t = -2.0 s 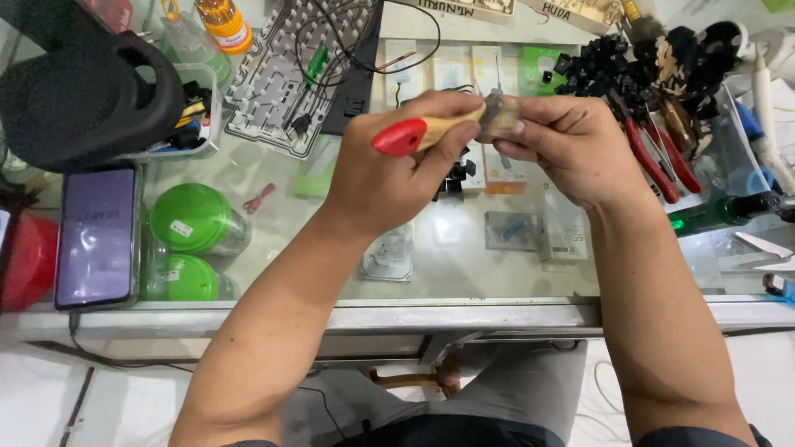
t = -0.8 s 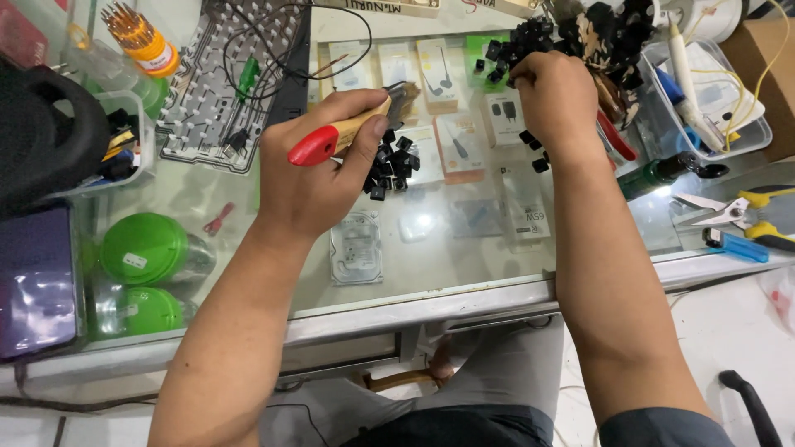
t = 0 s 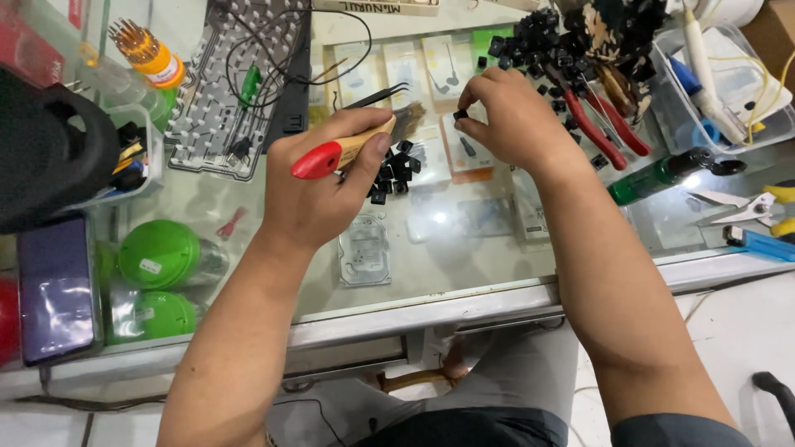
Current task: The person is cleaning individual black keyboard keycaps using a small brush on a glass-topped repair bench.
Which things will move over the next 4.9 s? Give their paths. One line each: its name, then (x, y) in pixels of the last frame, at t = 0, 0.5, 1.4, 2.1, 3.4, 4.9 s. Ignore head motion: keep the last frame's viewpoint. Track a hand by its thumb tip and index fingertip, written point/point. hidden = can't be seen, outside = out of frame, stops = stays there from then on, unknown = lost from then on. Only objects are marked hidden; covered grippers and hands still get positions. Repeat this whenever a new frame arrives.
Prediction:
wooden brush with red-tipped handle: (360, 142) (359, 141) (347, 140) (365, 169) (358, 153) (367, 148)
black keycap: (461, 115) (427, 123) (414, 125) (421, 122) (426, 109) (427, 100)
left hand: (384, 140)/(386, 118) (383, 138)/(386, 119) (372, 136)/(380, 111) (384, 166)/(404, 155) (383, 146)/(395, 126) (383, 143)/(390, 124)
right hand: (458, 122)/(465, 109) (429, 132)/(415, 119) (422, 127)/(408, 105) (418, 124)/(408, 101) (429, 119)/(416, 92) (432, 116)/(418, 89)

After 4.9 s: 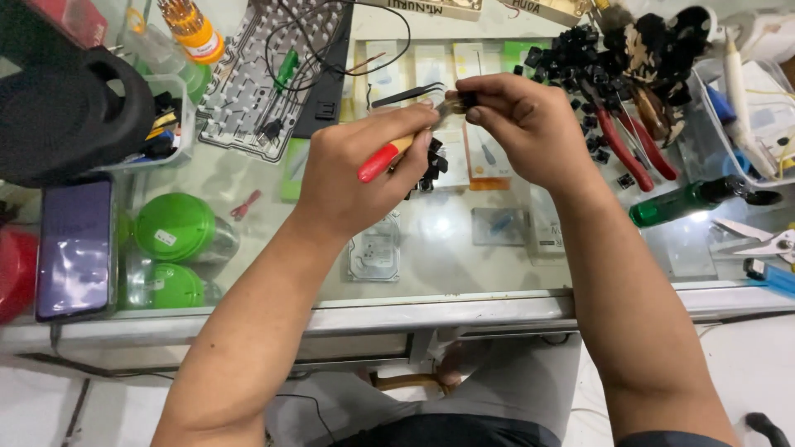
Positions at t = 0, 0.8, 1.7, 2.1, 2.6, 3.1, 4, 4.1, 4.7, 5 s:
wooden brush with red-tipped handle: (409, 139) (396, 143) (387, 158) (385, 148) (400, 151) (417, 158) (412, 149) (422, 158) (411, 150) (396, 144)
left hand: (426, 136)/(435, 117) (419, 137)/(432, 115) (421, 142)/(430, 129) (418, 131)/(424, 116) (436, 137)/(439, 122) (445, 157)/(459, 127) (434, 149)/(445, 122) (441, 157)/(455, 131) (437, 148)/(441, 117) (426, 140)/(427, 106)
right hand: (471, 116)/(460, 88) (464, 121)/(452, 97) (453, 132)/(440, 115) (460, 133)/(446, 116) (459, 129)/(451, 112) (479, 108)/(469, 79) (473, 109)/(465, 85) (475, 108)/(465, 84) (472, 106)/(457, 89) (486, 90)/(461, 81)

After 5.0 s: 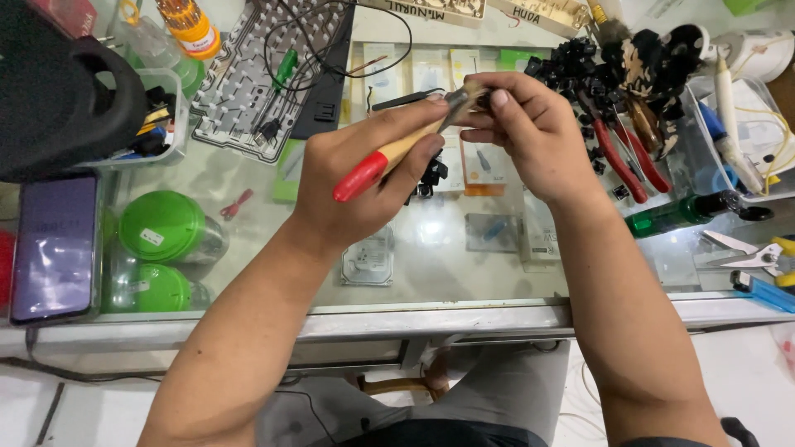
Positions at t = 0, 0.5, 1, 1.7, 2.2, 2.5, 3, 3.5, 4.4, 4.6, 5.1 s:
wooden brush with red-tipped handle: (405, 145) (396, 119) (387, 122) (389, 122) (393, 122) (395, 128) (406, 130) (408, 135) (413, 145) (409, 146) (406, 140)
black keycap: (484, 101) (478, 105) (459, 113) hidden hidden hidden hidden hidden hidden hidden hidden
black keycap: hidden hidden hidden hidden (605, 82) (519, 104) (519, 90) (463, 127) (479, 108) (483, 103) (472, 110)
left hand: (436, 143)/(439, 109) (420, 114)/(421, 92) (407, 112)/(410, 105) (414, 112)/(413, 100) (418, 116)/(418, 104) (421, 119)/(422, 107) (432, 127)/(435, 109) (437, 134)/(437, 107) (442, 148)/(454, 117) (436, 142)/(449, 113) (432, 137)/(439, 110)
right hand: (493, 95)/(468, 85) (490, 103)/(463, 90) (468, 115)/(453, 99) (602, 93)/(616, 76) (606, 85)/(597, 73) (517, 105)/(506, 93) (518, 95)/(513, 73) (463, 130)/(456, 113) (476, 117)/(470, 89) (481, 112)/(474, 89) (476, 117)/(467, 96)

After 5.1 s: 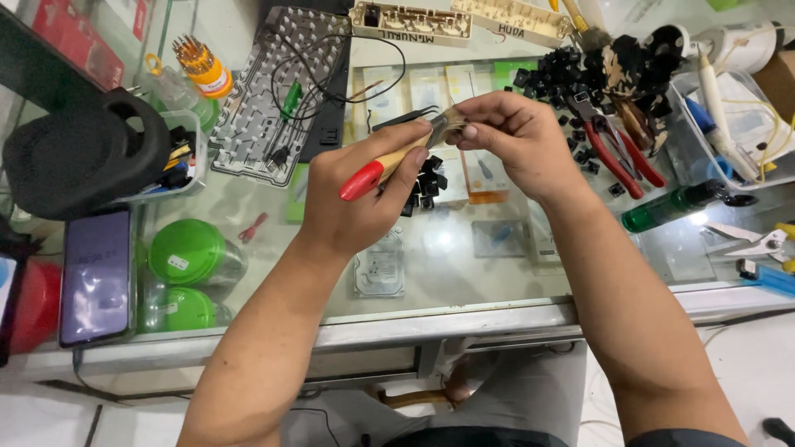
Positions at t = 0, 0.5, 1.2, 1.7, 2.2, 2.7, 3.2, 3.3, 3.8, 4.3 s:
wooden brush with red-tipped handle: (397, 158) (410, 166) (420, 176) (418, 172) (416, 171) (408, 170) (392, 163) (398, 166) (386, 153) (376, 144)
black keycap: (460, 125) (470, 127) (457, 129) (473, 124) (473, 129) (467, 125) (470, 128) (469, 132) (467, 143) (462, 143)
left hand: (420, 153)/(425, 129) (432, 157)/(447, 141) (442, 172)/(451, 150) (441, 161)/(458, 137) (438, 162)/(451, 150) (426, 154)/(439, 146) (418, 149)/(429, 136) (422, 159)/(430, 141) (412, 148)/(423, 137) (403, 130)/(405, 124)
right hand: (464, 131)/(455, 113) (466, 131)/(461, 108) (468, 136)/(464, 113) (475, 129)/(467, 106) (470, 135)/(465, 113) (472, 132)/(464, 112) (462, 146)/(455, 107) (468, 140)/(467, 94) stops

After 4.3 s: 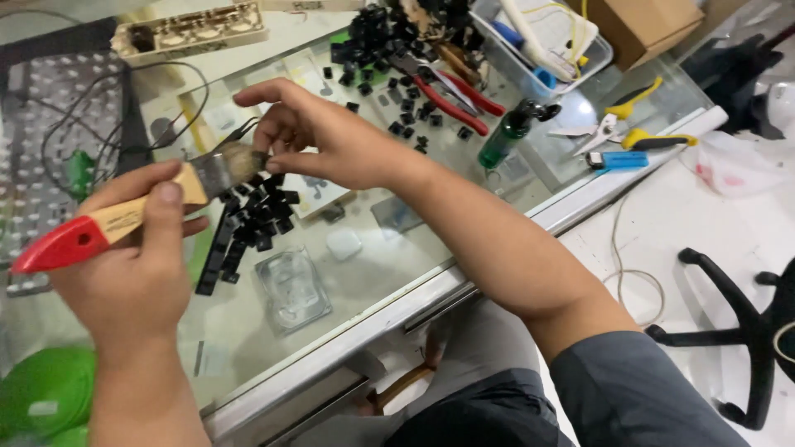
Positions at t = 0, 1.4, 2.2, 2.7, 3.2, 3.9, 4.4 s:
wooden brush with red-tipped handle: (143, 210) (122, 210) (177, 243) (153, 248) (135, 249) (128, 244) (124, 253)
black keycap: hidden (358, 87) (244, 122) (252, 136) (257, 129) (261, 126) (252, 125)
left hand: (168, 181)/(172, 170) (135, 186)/(140, 166) (197, 216)/(182, 191) (175, 217)/(168, 193) (158, 222)/(152, 195) (147, 223)/(148, 189) (144, 226)/(157, 202)
right hand: (267, 158)/(237, 105) (361, 95)/(355, 79) (255, 126)/(239, 115) (251, 137)/(242, 124) (256, 131)/(243, 116) (259, 126)/(263, 110) (258, 127)/(260, 112)

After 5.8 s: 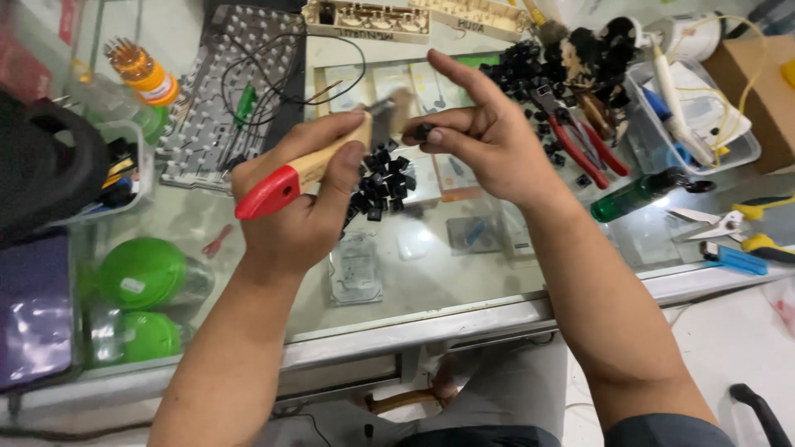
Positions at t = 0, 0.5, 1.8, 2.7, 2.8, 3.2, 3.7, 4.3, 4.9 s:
wooden brush with red-tipped handle: (325, 159) (337, 154) (338, 160) (360, 162) (328, 148) (316, 151) (327, 153) (334, 156) (338, 161)
black keycap: (422, 133) (411, 137) (410, 133) (415, 130) (415, 130) (405, 145) stops
left hand: (354, 146)/(354, 117) (363, 148)/(363, 123) (365, 151)/(365, 130) (383, 160)/(385, 136) (348, 133)/(354, 117) (339, 130)/(340, 116) (351, 135)/(349, 121) (355, 140)/(356, 123) (366, 145)/(366, 131)
right hand: (429, 138)/(432, 58) (425, 139)/(427, 63) (427, 140)/(427, 75) (430, 130)/(433, 73) (428, 138)/(428, 84) (416, 156)/(394, 140) (547, 114)/(546, 105) (525, 131)/(530, 115) (545, 127)/(512, 122)

